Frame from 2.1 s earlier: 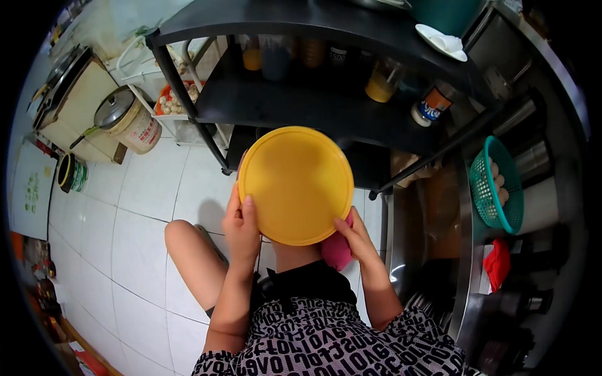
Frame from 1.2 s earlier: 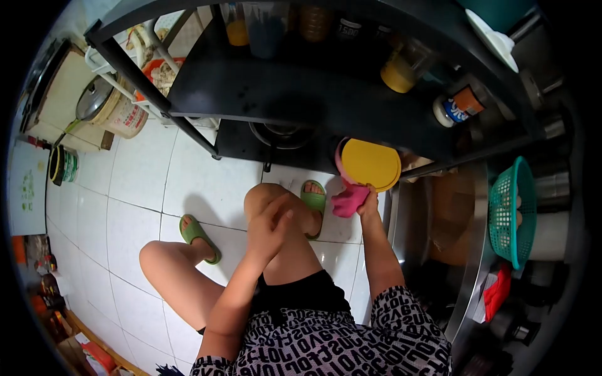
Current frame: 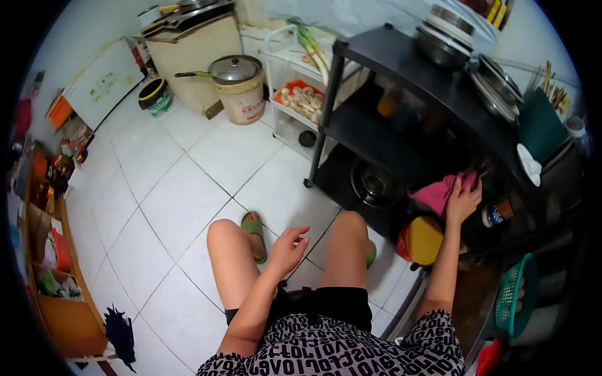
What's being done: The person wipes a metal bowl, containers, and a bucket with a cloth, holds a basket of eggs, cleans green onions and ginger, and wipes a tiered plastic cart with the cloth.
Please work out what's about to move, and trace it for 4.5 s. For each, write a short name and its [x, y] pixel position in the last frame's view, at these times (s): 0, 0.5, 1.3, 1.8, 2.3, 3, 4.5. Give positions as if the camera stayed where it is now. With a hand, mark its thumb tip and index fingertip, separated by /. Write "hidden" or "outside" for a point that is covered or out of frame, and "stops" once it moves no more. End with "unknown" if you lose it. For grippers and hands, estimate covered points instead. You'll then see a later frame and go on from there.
pink cloth: [442, 193] [355, 148] [370, 155] [290, 138] [299, 112] [284, 110] [271, 109]
white tiered plastic cart: [299, 83] [299, 83] [299, 83] [299, 83] [303, 68] [265, 80] [201, 115]
bunch of green onions: [313, 49] [313, 49] [313, 49] [313, 49] [313, 49] [313, 49] [227, 99]
left hand: [307, 239]/[307, 229] [279, 224]/[280, 213] [246, 236]/[248, 228] [274, 127]/[278, 123] [349, 75]/[346, 65] [244, 71]/[239, 89] [191, 105]/[194, 85]
right hand: [459, 180]/[470, 176] [348, 157]/[350, 138] [370, 162]/[374, 155] [300, 148]/[298, 142] [297, 129]/[290, 128] [285, 130]/[271, 128] [297, 127]/[294, 120]

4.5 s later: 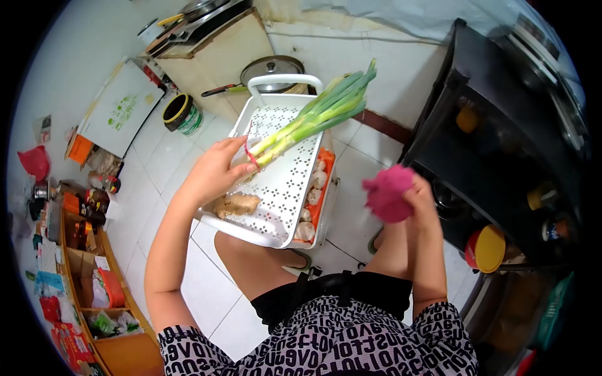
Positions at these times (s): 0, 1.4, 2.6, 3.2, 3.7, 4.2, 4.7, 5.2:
pink cloth: [390, 194] [458, 159] stops
bunch of green onions: [287, 134] [349, 138] [341, 153] [351, 148] [338, 153] [370, 111] [351, 115] [365, 117]
green onion peels and leaf scraps: hidden hidden hidden [303, 169] [246, 203] [245, 237] [245, 270] [271, 280]
left hand: [251, 168]/[245, 135] [254, 114]/[265, 79] [296, 165]/[277, 173] [293, 180]/[287, 170] [325, 192]/[319, 186] [309, 250]/[318, 238] [350, 189]/[337, 197] [311, 292]/[285, 294]
right hand: [402, 190]/[394, 174] [329, 167]/[311, 165] [318, 173]/[313, 177] [341, 162]/[322, 168] [313, 150]/[309, 165] [359, 89]/[356, 106] [337, 79]/[322, 100] [358, 73]/[352, 88]

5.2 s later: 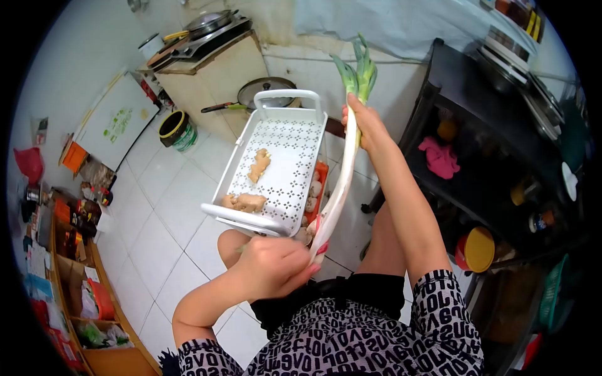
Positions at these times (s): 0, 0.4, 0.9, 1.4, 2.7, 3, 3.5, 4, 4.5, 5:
bunch of green onions: [354, 132] [379, 129] [322, 138] [305, 147] [322, 163] [339, 157] [331, 172] [333, 181] [350, 183] [341, 199]
green onion peels and leaf scraps: [282, 256] [143, 281] [248, 158] [288, 146] [204, 157] [229, 150] [207, 144] [215, 139] [184, 129] [205, 149]
left hand: [318, 266]/[295, 268] [85, 281]/[85, 263] [260, 152]/[253, 136] [307, 144]/[291, 136] [271, 145]/[264, 139] [191, 101]/[208, 107] [291, 151]/[285, 132] [288, 145]/[276, 141] [193, 111]/[185, 116] [250, 160]/[250, 156]
right hand: [348, 90]/[343, 102] [370, 92]/[368, 104] [328, 113]/[308, 119] [307, 117]/[291, 124] [307, 173]/[311, 168] [335, 188]/[329, 177] [332, 192]/[335, 178] [333, 194]/[337, 181] [352, 205]/[350, 193] [353, 228]/[348, 217]

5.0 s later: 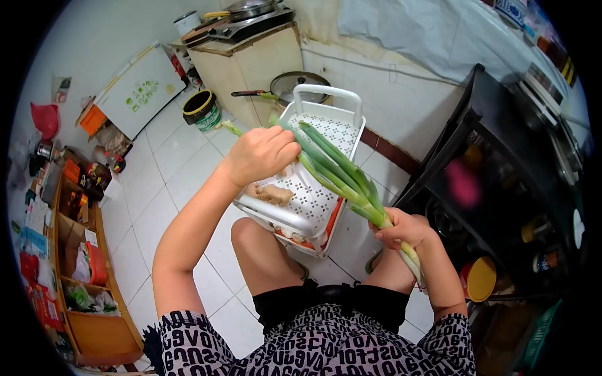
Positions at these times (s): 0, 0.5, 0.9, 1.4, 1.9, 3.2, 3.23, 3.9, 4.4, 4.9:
bunch of green onions: [372, 209] [379, 202] [384, 205] [383, 221] [387, 230] [457, 202] [464, 195] [487, 86] [513, 129] [513, 129]
green onion peels and leaf scraps: [243, 133] [264, 164] [272, 136] [243, 140] [269, 196] [114, 177] [121, 175] [213, 189] [191, 206] [197, 257]
left hand: [289, 153]/[290, 149] [255, 130]/[261, 127] [286, 143]/[284, 123] [296, 164]/[300, 154] [284, 210]/[275, 201] [88, 169]/[94, 182] [97, 164]/[103, 176] [184, 158]/[191, 165] [160, 184]/[168, 199] [174, 261]/[190, 263]
right hand: [379, 239]/[375, 227] [395, 240]/[389, 230] [400, 242]/[399, 238] [401, 257]/[397, 250] [407, 257]/[393, 243] [442, 222]/[446, 206] [453, 209]/[456, 193] [483, 96]/[492, 96] [439, 82]/[447, 47] [219, 258]/[214, 235]

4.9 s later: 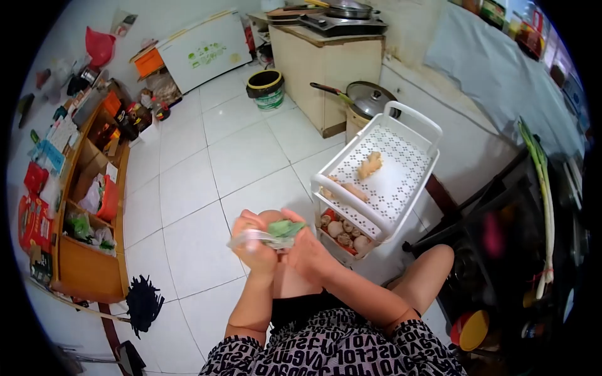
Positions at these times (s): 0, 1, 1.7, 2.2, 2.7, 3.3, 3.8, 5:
pink cloth: [493, 235] [493, 235] [493, 235] [493, 235] [493, 235] [493, 235] [489, 237] [368, 226]
white tiered plastic cart: [378, 179] [378, 179] [378, 179] [378, 179] [378, 179] [378, 179] [384, 174] [376, 221]
green onion peels and leaf scraps: [277, 232] [256, 176] [231, 61] [235, 73] hidden hidden hidden hidden
left hand: [239, 228]/[251, 235] [259, 174]/[265, 166] [232, 146]/[230, 143] [241, 144]/[241, 142] [279, 154]/[281, 153] [327, 225]/[323, 214] [385, 215]/[338, 202] [320, 267]/[306, 229]
right hand: [290, 239]/[279, 213] [271, 177]/[266, 182] [254, 57]/[253, 65] [245, 143]/[243, 145] [276, 208]/[272, 211] [481, 251]/[480, 250] [483, 247]/[491, 237] [373, 251]/[367, 240]

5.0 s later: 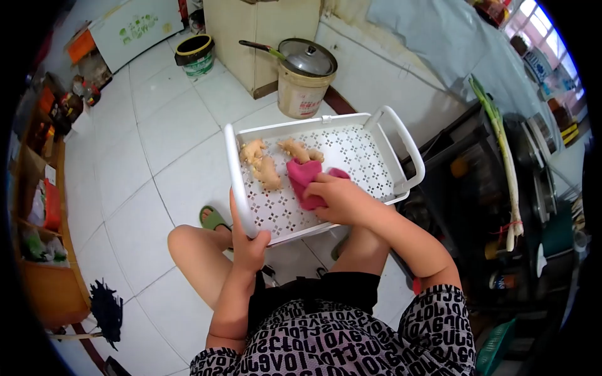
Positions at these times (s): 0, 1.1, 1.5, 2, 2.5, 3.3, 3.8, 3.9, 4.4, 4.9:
pink cloth: [309, 181] [339, 150] [339, 150] [339, 150] [339, 150] [265, 152] [295, 144] [294, 142] [258, 126] [267, 131]
white tiered plastic cart: [318, 177] [308, 174] [296, 176] [292, 175] [303, 175] [311, 175] [308, 175] stops
slim knobby ginger piece: [300, 151] [269, 159] [390, 163] [438, 181] stops
thick ginger piece: [261, 165] [261, 169] [391, 184] [436, 187] [438, 197] stops
left hand: [262, 235]/[240, 193] [257, 236]/[236, 199] [257, 230]/[246, 204] [237, 230]/[215, 206] [265, 230]/[229, 188] [261, 232]/[251, 202] [260, 230]/[256, 209] [262, 230]/[259, 209] [259, 230]/[253, 206] [259, 229]/[246, 200]
right hand: [320, 210]/[310, 197] [276, 186]/[255, 161] [386, 194]/[383, 156] [431, 190]/[438, 176] [411, 189]/[412, 179] [284, 172]/[278, 165] [246, 154]/[242, 147] [248, 156]/[243, 153] [255, 145]/[251, 139] [243, 147]/[242, 142]

